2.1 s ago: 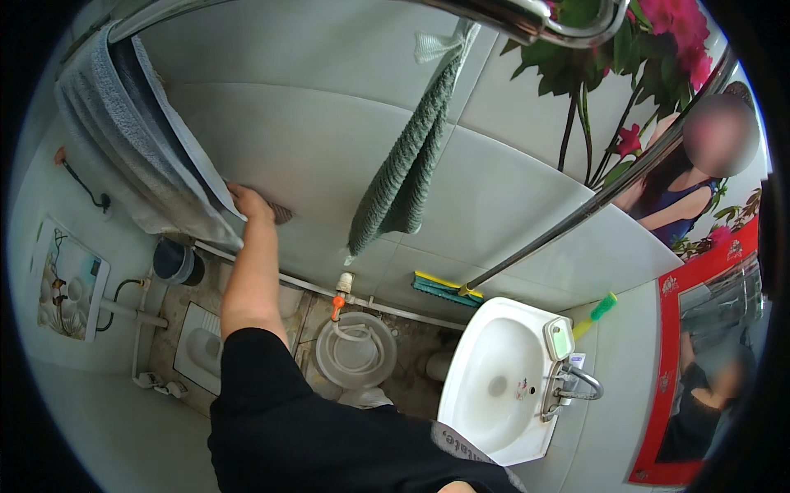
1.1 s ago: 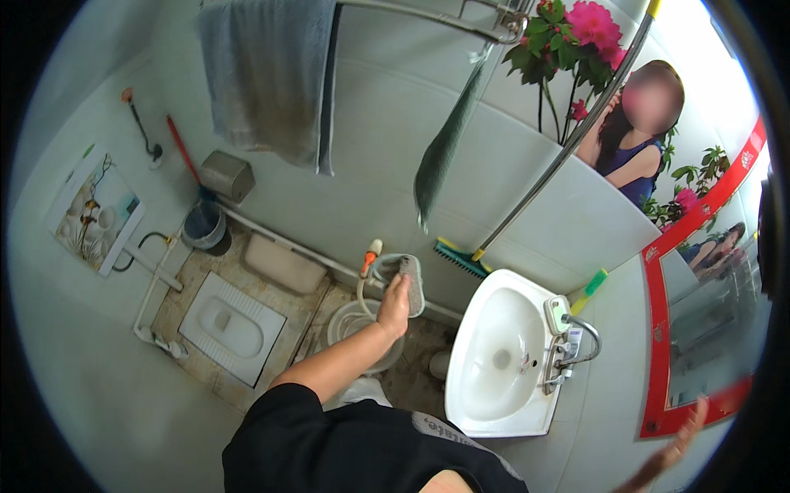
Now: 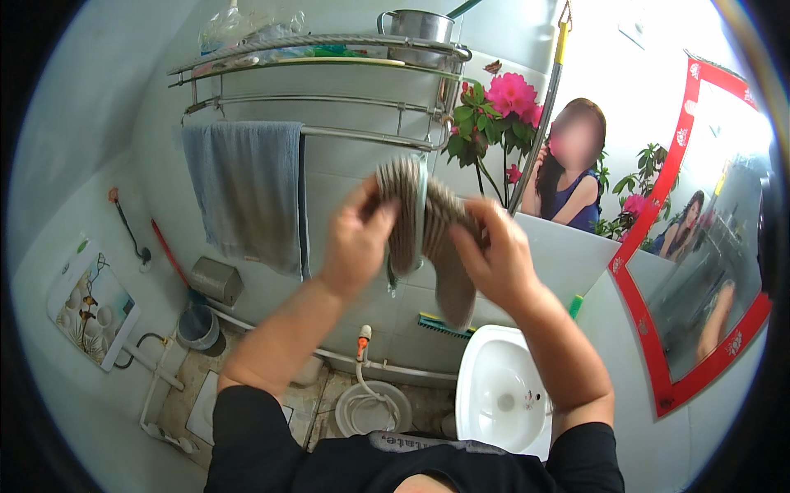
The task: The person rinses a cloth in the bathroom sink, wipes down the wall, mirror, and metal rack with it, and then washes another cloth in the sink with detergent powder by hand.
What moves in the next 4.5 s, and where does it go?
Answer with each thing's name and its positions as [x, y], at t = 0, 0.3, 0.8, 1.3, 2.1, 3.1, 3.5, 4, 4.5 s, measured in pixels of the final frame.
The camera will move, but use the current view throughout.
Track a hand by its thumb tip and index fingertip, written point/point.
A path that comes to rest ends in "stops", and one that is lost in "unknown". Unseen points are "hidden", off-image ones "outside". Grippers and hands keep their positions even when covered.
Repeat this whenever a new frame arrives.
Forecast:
gray-brown striped cloth: [428, 228] [401, 182] [413, 179] [413, 179] [413, 179] hidden hidden hidden hidden
light blue towel: [247, 195] [247, 195] [244, 178] [330, 254] [427, 377] [488, 398] [490, 399] [504, 389] [492, 401]
left hand: [394, 202]/[398, 175] [337, 115]/[311, 89] [253, 219]/[244, 204] [336, 346]/[355, 349] [418, 358]/[431, 360] [477, 415]/[489, 395] [481, 403]/[489, 385] [493, 379]/[498, 389] [468, 416]/[493, 395]
right hand: [456, 229]/[462, 210] [397, 133]/[408, 133] [359, 183]/[356, 156] [341, 339]/[330, 331] [442, 390]/[436, 377] [484, 418]/[497, 407] [493, 420]/[513, 414] [497, 377]/[491, 385] [479, 416]/[502, 406]

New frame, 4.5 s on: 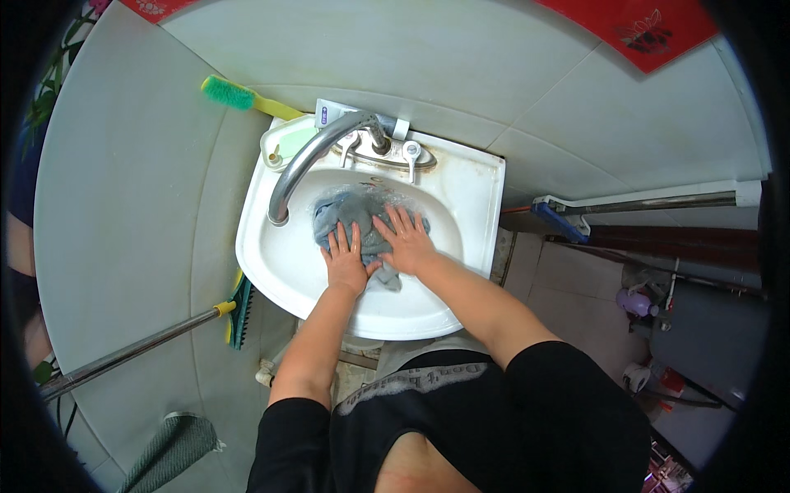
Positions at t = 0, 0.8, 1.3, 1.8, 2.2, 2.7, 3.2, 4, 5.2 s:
small cup of detergent powder: hidden hidden hidden hidden [457, 400] [457, 400] [457, 400] [433, 393] [391, 278]
left hand: [378, 267]/[355, 225] [376, 271]/[369, 218] [363, 244]/[349, 214] [386, 368]/[370, 367] [499, 382]/[494, 381] [495, 378]/[492, 379] [468, 391]/[464, 406] [442, 385]/[429, 395] [384, 310]/[331, 290]
right hand: [382, 253]/[377, 216] [378, 254]/[384, 226] [379, 213]/[381, 198] [392, 237]/[371, 208] [410, 306]/[372, 286] [407, 292]/[366, 279] [413, 253]/[401, 214] [422, 270]/[397, 232] [405, 282]/[382, 244]

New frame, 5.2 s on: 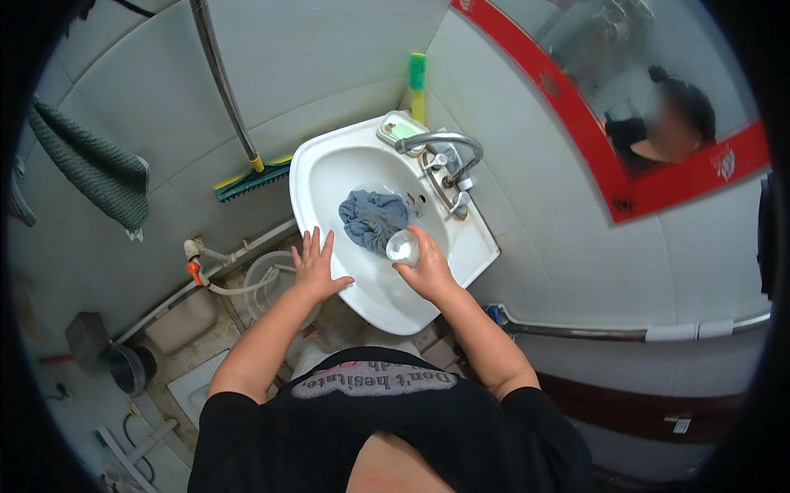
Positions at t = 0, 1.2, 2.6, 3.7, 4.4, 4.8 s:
small cup of detergent powder: [402, 248] [399, 226] [406, 236] [473, 247] [480, 250] [480, 250]
left hand: [349, 281]/[329, 234] [351, 278]/[334, 235] [402, 266]/[402, 235] [369, 243]/[368, 235] [364, 228]/[358, 211] [359, 211]/[364, 237]
right hand: [398, 264]/[411, 227] [399, 243]/[406, 209] [407, 253]/[414, 223] [464, 260]/[485, 237] [396, 235]/[405, 226] [380, 222]/[379, 222]

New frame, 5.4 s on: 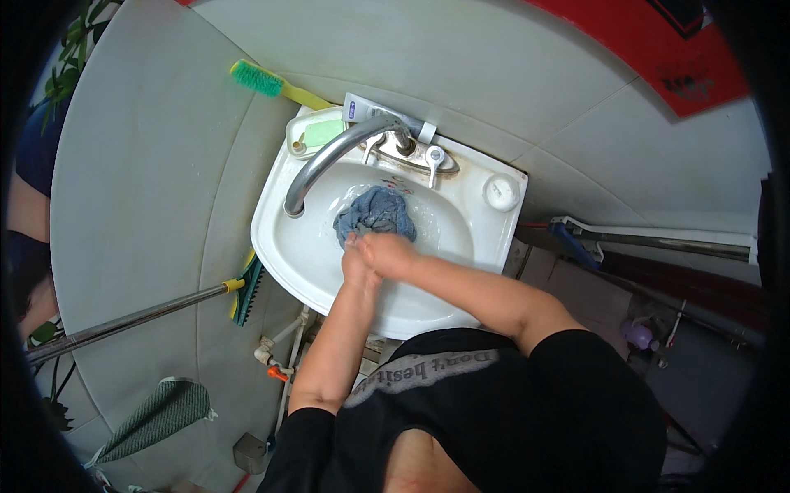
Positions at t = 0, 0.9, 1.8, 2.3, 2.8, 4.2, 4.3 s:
light blue towel: [375, 218] [375, 220] [371, 225] [384, 212] [366, 243] [378, 228] [382, 223]
left hand: [353, 231]/[373, 227] [342, 238]/[355, 231] [343, 244]/[361, 236] [361, 254]/[359, 247] [327, 232]/[342, 222] [333, 254]/[346, 237] [340, 248]/[355, 234]
right hand: [363, 242]/[372, 248] [350, 253]/[361, 251] [345, 251]/[354, 256] [341, 242]/[336, 234] [340, 225]/[348, 189] [342, 254]/[352, 243] [349, 242]/[359, 235]

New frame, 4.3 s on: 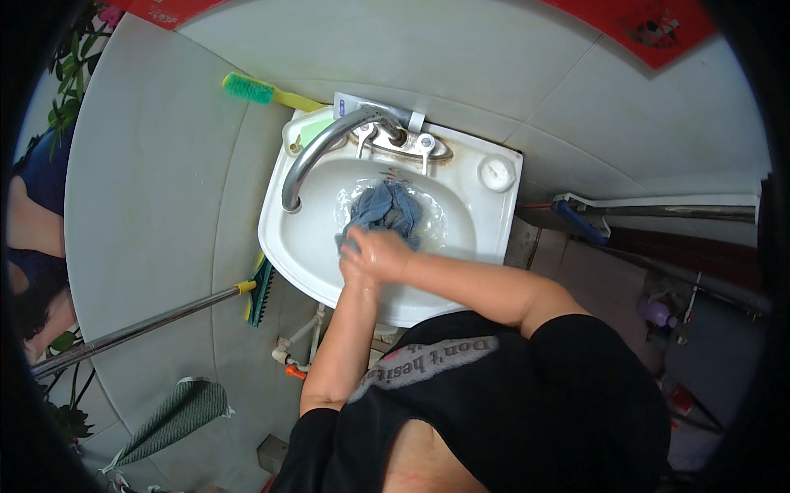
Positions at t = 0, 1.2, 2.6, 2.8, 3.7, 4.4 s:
light blue towel: [383, 216] [357, 226] [397, 234] [401, 235] [391, 232] [358, 214]
left hand: [344, 244]/[357, 230] [349, 234]/[369, 223] [389, 240]/[380, 221] [384, 229]/[378, 218] [349, 233]/[362, 230] [341, 226]/[363, 231]
right hand: [351, 238]/[362, 230] [356, 261]/[358, 251] [392, 220]/[394, 209] [386, 211]/[393, 210] [358, 248]/[361, 247] [376, 227]/[380, 221]

